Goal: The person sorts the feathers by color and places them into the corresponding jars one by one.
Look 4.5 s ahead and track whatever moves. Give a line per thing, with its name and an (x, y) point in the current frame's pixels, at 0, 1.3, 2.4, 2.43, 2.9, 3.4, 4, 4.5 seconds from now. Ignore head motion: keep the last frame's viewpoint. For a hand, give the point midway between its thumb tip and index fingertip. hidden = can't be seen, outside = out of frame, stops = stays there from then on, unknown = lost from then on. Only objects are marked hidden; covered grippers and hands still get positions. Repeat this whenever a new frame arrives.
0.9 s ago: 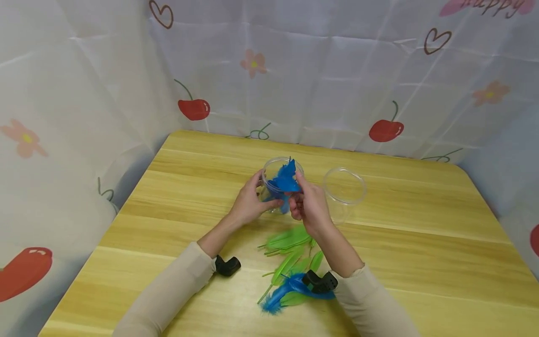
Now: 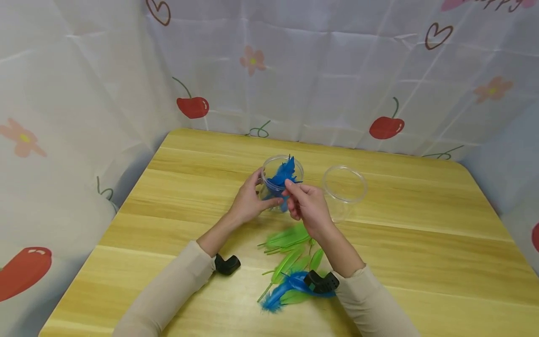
blue feather: (304, 285) (304, 285) (304, 285) (304, 285) (304, 285) (304, 285) (316, 289) (317, 282)
right hand: (287, 189) (305, 213) (333, 254) (333, 255) (339, 270) (338, 284) (339, 295) (342, 286)

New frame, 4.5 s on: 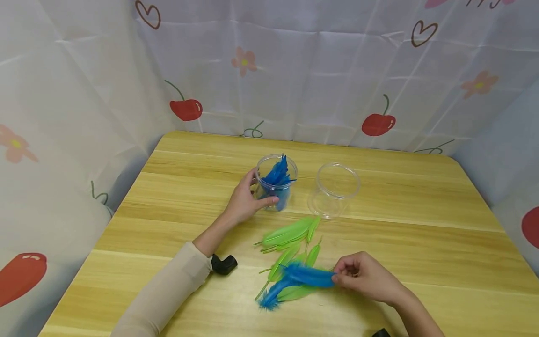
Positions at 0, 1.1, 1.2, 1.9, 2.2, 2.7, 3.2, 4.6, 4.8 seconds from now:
blue feather: (310, 276) (325, 221) (325, 214) (310, 180) (296, 176) (295, 173) (293, 165) (276, 178) (275, 180)
right hand: (336, 281) (352, 236) (351, 231) (332, 199) (320, 188) (317, 183) (316, 178) (296, 181) (297, 182)

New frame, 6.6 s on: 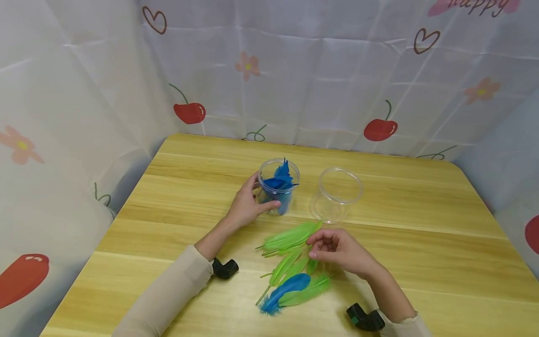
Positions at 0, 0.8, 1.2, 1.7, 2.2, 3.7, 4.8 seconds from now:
blue feather: (285, 289) (285, 289) (284, 289) (283, 287) (286, 272) (315, 205) (299, 178)
right hand: (311, 250) (305, 273) (305, 279) (309, 284) (312, 274) (336, 221) (321, 188)

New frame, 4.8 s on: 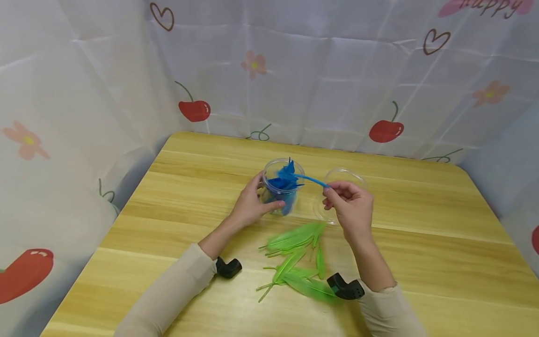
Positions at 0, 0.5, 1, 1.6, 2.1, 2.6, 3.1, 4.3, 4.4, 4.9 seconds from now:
blue feather: (304, 178) (300, 175) (288, 180) stops
right hand: (328, 189) (323, 184) (310, 184) (325, 182) (356, 181) (386, 178) (374, 184) (350, 195) stops

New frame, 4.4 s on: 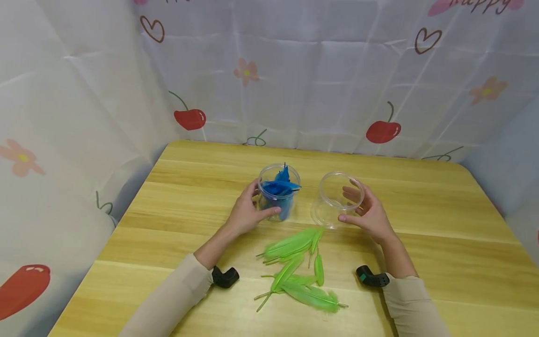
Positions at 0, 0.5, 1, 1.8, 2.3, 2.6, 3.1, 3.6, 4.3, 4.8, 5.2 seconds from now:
broad green feather: (290, 242) (290, 242) (290, 242) (290, 242) (290, 243) (290, 243) (295, 235) (302, 228) (330, 217) (332, 203) (332, 203)
left hand: (274, 192) (270, 194) (254, 202) (265, 253) (262, 261) (262, 260) (264, 250) (275, 252) (298, 241) (309, 224) (317, 219)

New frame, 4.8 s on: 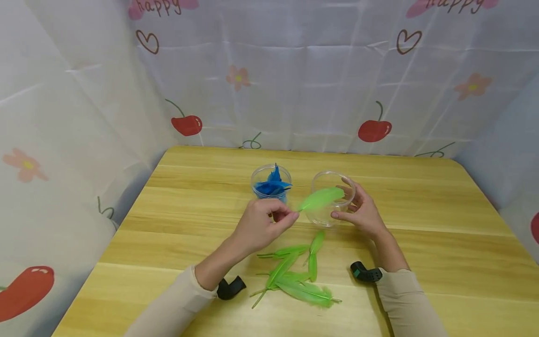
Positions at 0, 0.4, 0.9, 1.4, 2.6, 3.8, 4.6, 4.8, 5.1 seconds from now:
broad green feather: (320, 199) (320, 199) (322, 201) (325, 200) (303, 222) stops
left hand: (298, 219) (305, 215) (310, 214) (309, 226) (304, 236) (300, 250) (295, 258) (295, 256) (296, 248)

